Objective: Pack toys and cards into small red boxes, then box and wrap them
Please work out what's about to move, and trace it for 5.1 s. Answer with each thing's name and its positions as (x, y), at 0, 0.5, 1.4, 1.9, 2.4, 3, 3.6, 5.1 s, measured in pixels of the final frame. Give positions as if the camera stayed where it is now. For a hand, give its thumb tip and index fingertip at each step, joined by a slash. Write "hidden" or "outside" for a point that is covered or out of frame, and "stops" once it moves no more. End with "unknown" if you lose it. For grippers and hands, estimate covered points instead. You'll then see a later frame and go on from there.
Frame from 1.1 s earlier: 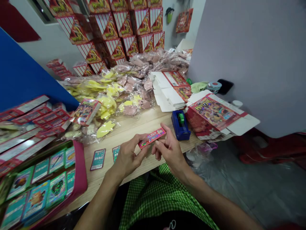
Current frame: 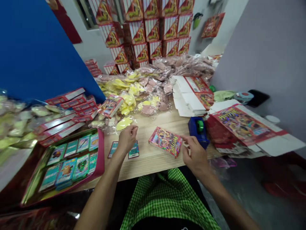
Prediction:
small red printed box: (166, 141) (163, 134) (164, 131) (146, 131) (144, 130) (137, 135) stops
red and white cardboard display box: (192, 93) (192, 93) (192, 93) (191, 94) (184, 88) (146, 115) (136, 124) (147, 144)
dark teal trading cards: (133, 150) (134, 146) (110, 146) stops
left hand: (138, 128)/(140, 130) (135, 151)/(135, 144) (174, 146)/(175, 134) (150, 144)/(153, 135) (149, 142)/(151, 132) (143, 129)/(133, 104) (95, 118)/(87, 119) unknown
right hand: (183, 146)/(178, 137) (165, 145)/(165, 133) (187, 104)/(189, 100) (175, 89)/(178, 86) (170, 50)/(173, 57) (154, 89)/(157, 100) (196, 74)/(206, 96) (188, 154)/(179, 156)

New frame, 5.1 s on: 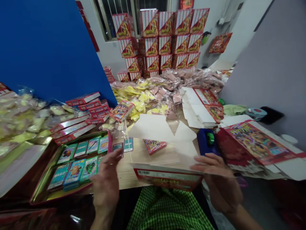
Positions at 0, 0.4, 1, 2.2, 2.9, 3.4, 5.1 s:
small red printed box: (155, 145) (155, 145) (155, 145) (155, 145) (155, 145) (155, 145) (202, 114)
red and white cardboard display box: (163, 153) (167, 164) (166, 176) (168, 183) (168, 194) (165, 197) (162, 136)
right hand: (203, 169)/(193, 169) (200, 177)/(194, 179) (194, 186)/(186, 166) (185, 172)/(181, 148) (187, 169)/(171, 162) (178, 187)/(167, 176) (208, 125)/(207, 106)

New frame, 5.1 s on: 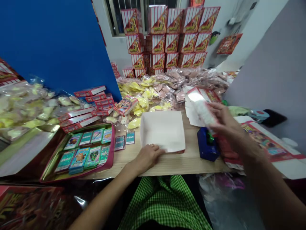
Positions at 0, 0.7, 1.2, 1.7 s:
small red printed box: (202, 109) (164, 114) (167, 113) (169, 116)
short stack of small red boxes: (126, 106) (126, 106) (128, 103) (126, 87)
left hand: (157, 159)/(165, 155) (152, 123)/(152, 122) (132, 103)/(128, 99) (147, 101)/(127, 81)
right hand: (207, 121)/(208, 104) (176, 108)/(176, 94) (172, 111)/(162, 105) (173, 117)/(166, 105)

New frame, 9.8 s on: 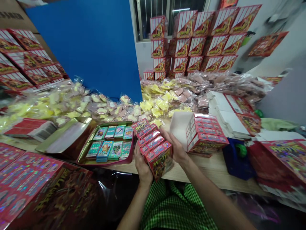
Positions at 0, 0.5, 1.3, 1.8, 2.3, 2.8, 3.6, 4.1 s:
bunch of small red boxes: (155, 151) (156, 131) (182, 115) (187, 122) (187, 122) (187, 122) (185, 125) (183, 125)
small red printed box: (141, 125) (144, 108) (145, 132) (145, 132) (145, 132) (145, 132) (145, 132) (150, 134)
right hand: (170, 131)/(156, 129) (180, 119)/(168, 105) (189, 113)/(192, 99) (197, 106)/(186, 98) (195, 103)/(186, 95) (198, 107)/(189, 102) (185, 113)/(189, 104) (185, 114)/(184, 111)

